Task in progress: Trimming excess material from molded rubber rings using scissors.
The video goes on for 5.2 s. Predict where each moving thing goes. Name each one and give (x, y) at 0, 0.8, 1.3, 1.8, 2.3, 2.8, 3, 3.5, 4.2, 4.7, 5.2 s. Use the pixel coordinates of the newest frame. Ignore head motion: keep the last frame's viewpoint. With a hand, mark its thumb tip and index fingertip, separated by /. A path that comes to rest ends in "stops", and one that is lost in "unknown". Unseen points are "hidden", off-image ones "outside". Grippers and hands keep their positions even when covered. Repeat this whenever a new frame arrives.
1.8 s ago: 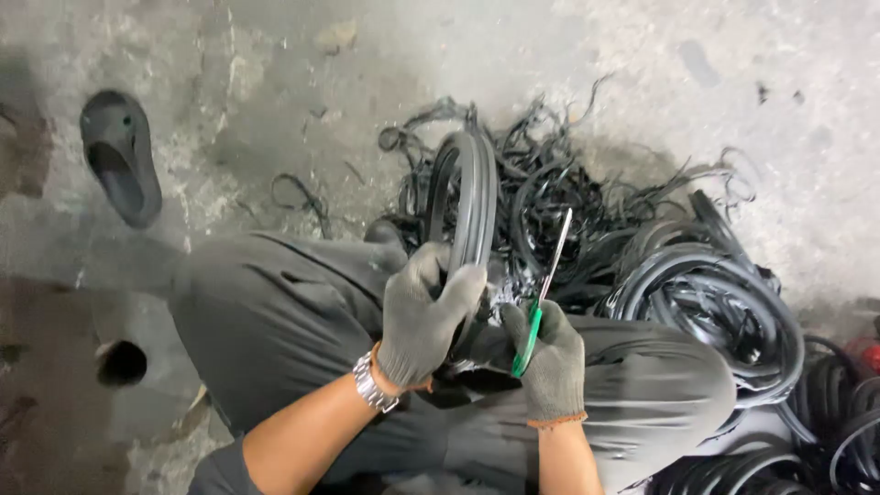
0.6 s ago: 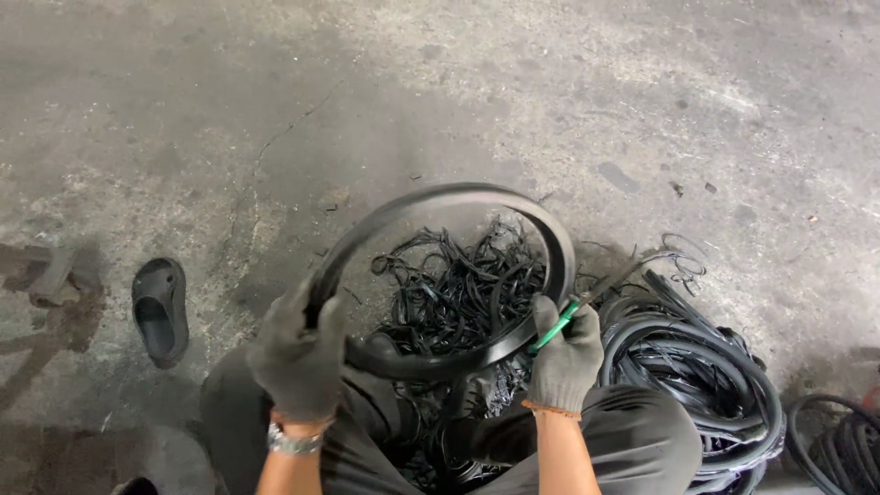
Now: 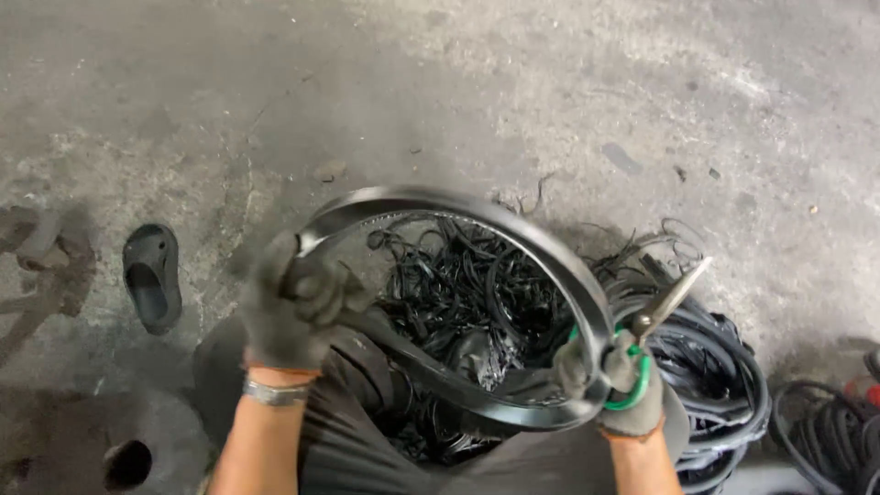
black rubber ring: (451, 308) (476, 206) (416, 235) (422, 202) (439, 234) (396, 188) (387, 206) (363, 238) (377, 259) stops
green-handled scissors: (641, 327) (542, 217) (534, 154) (577, 192) (558, 253) (506, 287) (493, 282) (461, 335) (457, 364) stops
left hand: (269, 244)/(297, 290) (404, 226)/(412, 261) (487, 200)/(488, 202) (269, 161)/(299, 207) (333, 177)/(389, 211) (301, 178)/(359, 202) (313, 190)/(365, 206) (328, 202)/(379, 217) (329, 213)/(377, 218) stops
right hand: (626, 349)/(585, 366) (532, 207)/(523, 208) (520, 172)/(501, 182) (579, 201)/(559, 206) (543, 252)/(524, 254) (479, 287)/(475, 289) (479, 300)/(484, 297) (456, 355)/(459, 328) (461, 387)/(480, 350) (455, 382)/(477, 345) (450, 384)/(478, 341)

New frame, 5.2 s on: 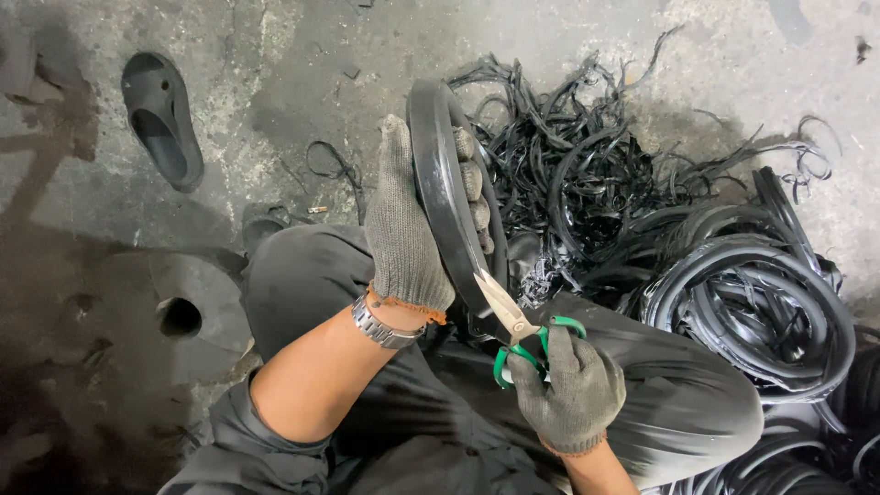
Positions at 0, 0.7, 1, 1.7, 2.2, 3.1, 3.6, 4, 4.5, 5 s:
black rubber ring: (454, 206) (449, 199) (451, 199) (457, 199) (458, 197) (457, 198) (453, 195) (457, 191) (464, 182) (471, 176)
green-handled scissors: (520, 327) (517, 323) (516, 322) (516, 316) (548, 314) (519, 324) (517, 318) (521, 317) (527, 316) (535, 315)
left hand: (382, 128)/(467, 145) (391, 121)/(466, 139) (394, 122)/(473, 141) (398, 127)/(481, 150) (414, 128)/(485, 161) (412, 131)/(478, 149) (408, 137)/(465, 141) (413, 141)/(471, 150) (433, 156)/(473, 155) (456, 169)/(483, 160)
right hand: (508, 353)/(556, 317) (508, 350)/(552, 319) (506, 350)/(549, 322) (503, 346)/(546, 315) (544, 343)/(565, 318) (508, 352)/(547, 324) (505, 349)/(547, 324) (509, 351)/(549, 323) (514, 355)/(557, 327) (521, 359)/(569, 327)

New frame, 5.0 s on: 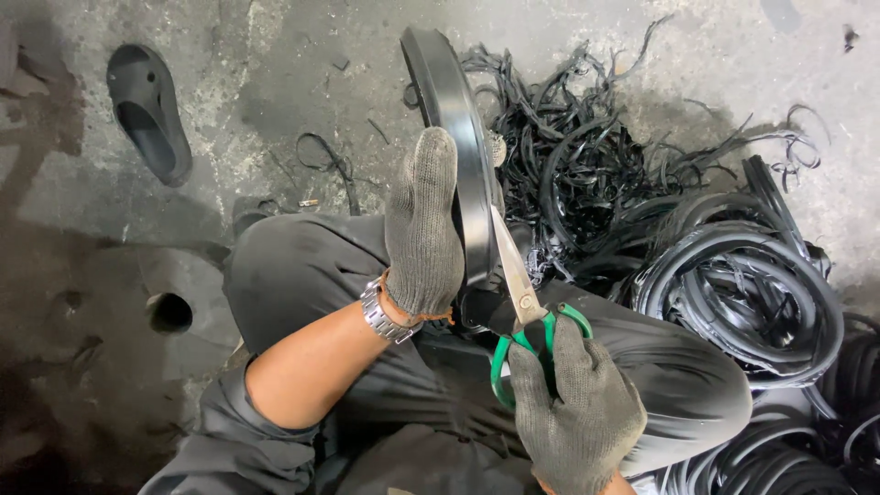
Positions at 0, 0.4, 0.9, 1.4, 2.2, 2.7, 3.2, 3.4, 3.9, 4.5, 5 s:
black rubber ring: (461, 162) (490, 168) (509, 200) (479, 215) (449, 177) (446, 179) (449, 179) (449, 179) (449, 175) (458, 168) (458, 169)
green-handled scissors: (527, 302) (576, 261) (548, 264) (506, 294) (521, 322) (514, 312) (516, 315) (514, 315) (514, 310) stops
left hand: (445, 155)/(473, 146) (504, 197)/(500, 225) (485, 177)/(534, 193) (436, 106)/(485, 140) (401, 97)/(469, 122) (391, 96)/(463, 117) (396, 97)/(465, 115) (397, 96)/(466, 119) (402, 101)/(472, 127) (411, 116)/(484, 134) (413, 123)/(479, 138)
right hand: (514, 346)/(561, 314) (558, 291)/(576, 268) (517, 298)/(540, 255) (485, 325)/(503, 286) (515, 346)/(546, 312) (508, 340)/(546, 311) (508, 344)/(547, 313) (504, 341)/(545, 312) (504, 340)/(544, 315) (506, 337)/(546, 310) (517, 343)/(548, 311)

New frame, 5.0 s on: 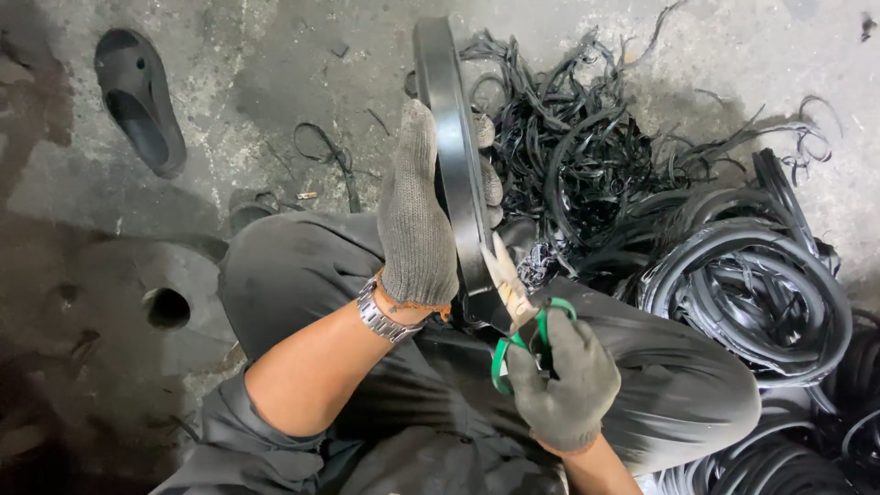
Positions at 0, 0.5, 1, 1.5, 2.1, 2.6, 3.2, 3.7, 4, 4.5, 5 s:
black rubber ring: (458, 165) (452, 164) (455, 162) (459, 153) (486, 144) (507, 172) (478, 182) (451, 168) (448, 163) (447, 159) (470, 161)
green-handled scissors: (518, 307) (514, 310) (514, 306) (516, 300) (539, 269) (579, 266) (506, 299) (518, 316) (518, 315) (516, 311) (517, 296)
left hand: (411, 116)/(480, 133) (402, 109)/(475, 126) (413, 112)/(478, 128) (426, 133)/(480, 141) (490, 158)/(518, 171) (494, 182)/(533, 180) (439, 96)/(501, 139) (400, 86)/(476, 127) (395, 87)/(473, 123) (391, 80)/(474, 121) (429, 109)/(499, 143)
right hand: (516, 342)/(548, 309) (502, 343)/(544, 315) (503, 342)/(545, 314) (500, 341)/(545, 311) (525, 311)/(559, 283) (532, 298)/(558, 268) (485, 321)/(520, 297) (515, 346)/(544, 315) (508, 343)/(544, 311) (503, 340)/(543, 311) (510, 332)/(545, 302)

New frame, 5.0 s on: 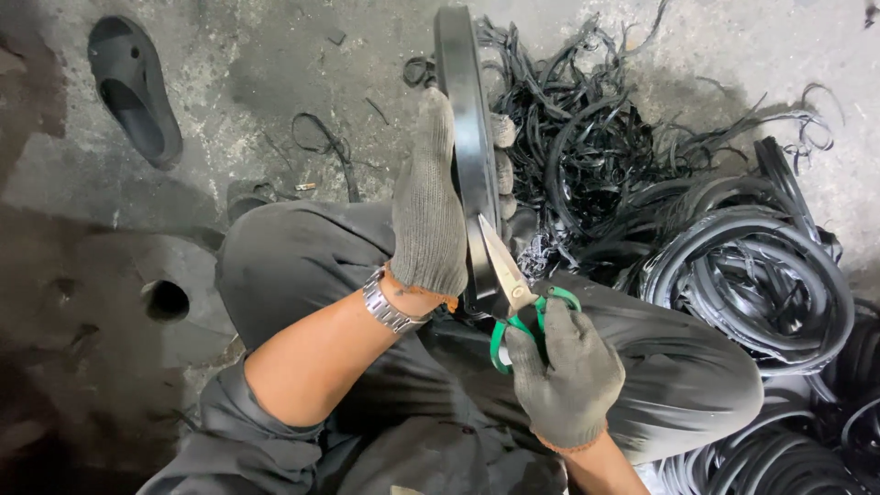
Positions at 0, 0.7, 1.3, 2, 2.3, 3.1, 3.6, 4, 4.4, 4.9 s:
black rubber ring: (470, 157) (458, 162) (456, 153) (460, 150) (466, 147) (484, 141) (510, 142) (525, 153) (529, 218) (508, 217)
green-handled scissors: (517, 293) (518, 315) (517, 304) (518, 302) (522, 297) (541, 273) (603, 225) (583, 244) (586, 240) (557, 272)
left hand: (429, 103)/(500, 138) (409, 91)/(483, 125) (410, 98)/(484, 122) (423, 124)/(493, 138) (436, 144)/(491, 141) (483, 168)/(494, 147) (509, 186)/(541, 200) (577, 210)/(523, 211) (583, 228)/(548, 210) (477, 125)/(498, 129)
right hand: (510, 329)/(545, 300) (507, 345)/(546, 315) (503, 338)/(544, 316) (504, 340)/(545, 310) (508, 338)/(549, 308) (527, 316)/(560, 290) (600, 242)/(572, 228) (554, 280)/(554, 249) (550, 275)/(560, 251) (522, 312)/(540, 287)

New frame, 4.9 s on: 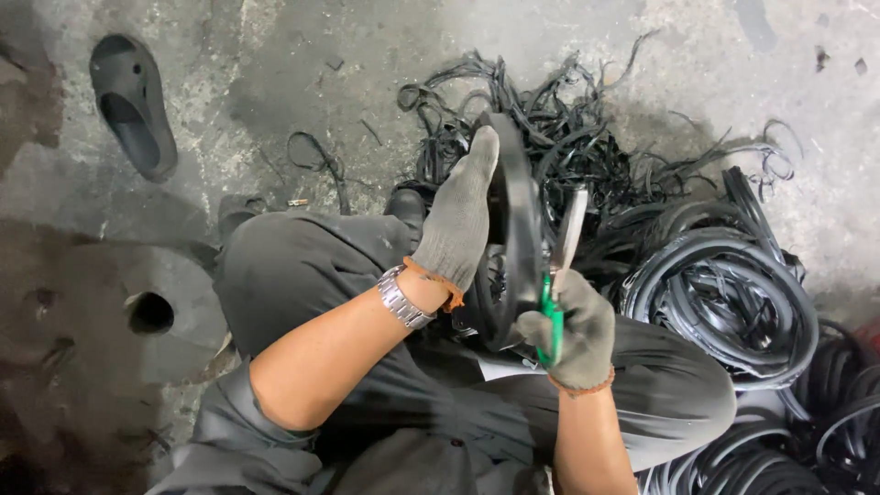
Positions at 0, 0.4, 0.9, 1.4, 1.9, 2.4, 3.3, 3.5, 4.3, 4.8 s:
black rubber ring: (512, 227) (485, 189) (471, 166) (456, 161) (454, 156) (462, 158) (459, 159) (464, 156) (465, 145) (484, 138)
green-handled scissors: (557, 282) (637, 260) (528, 306) (504, 297) (507, 294) (514, 306) (510, 302) (511, 303) (520, 286) (536, 268)
left hand: (488, 138)/(504, 144) (456, 116)/(516, 145) (429, 113)/(490, 142) (410, 115)/(476, 136) (409, 112)/(473, 127) (425, 108)/(485, 134) (431, 140)/(437, 103) (422, 143)/(433, 107) (445, 185)/(449, 143) (485, 155)/(504, 156)
right hand: (523, 320)/(539, 297) (616, 284)/(583, 258) (519, 326)/(550, 292) (489, 327)/(541, 289) (496, 329)/(540, 294) (501, 333)/(537, 304) (499, 332)/(535, 305) (501, 333)/(536, 307) (506, 328)/(544, 301) (524, 309)/(556, 284)

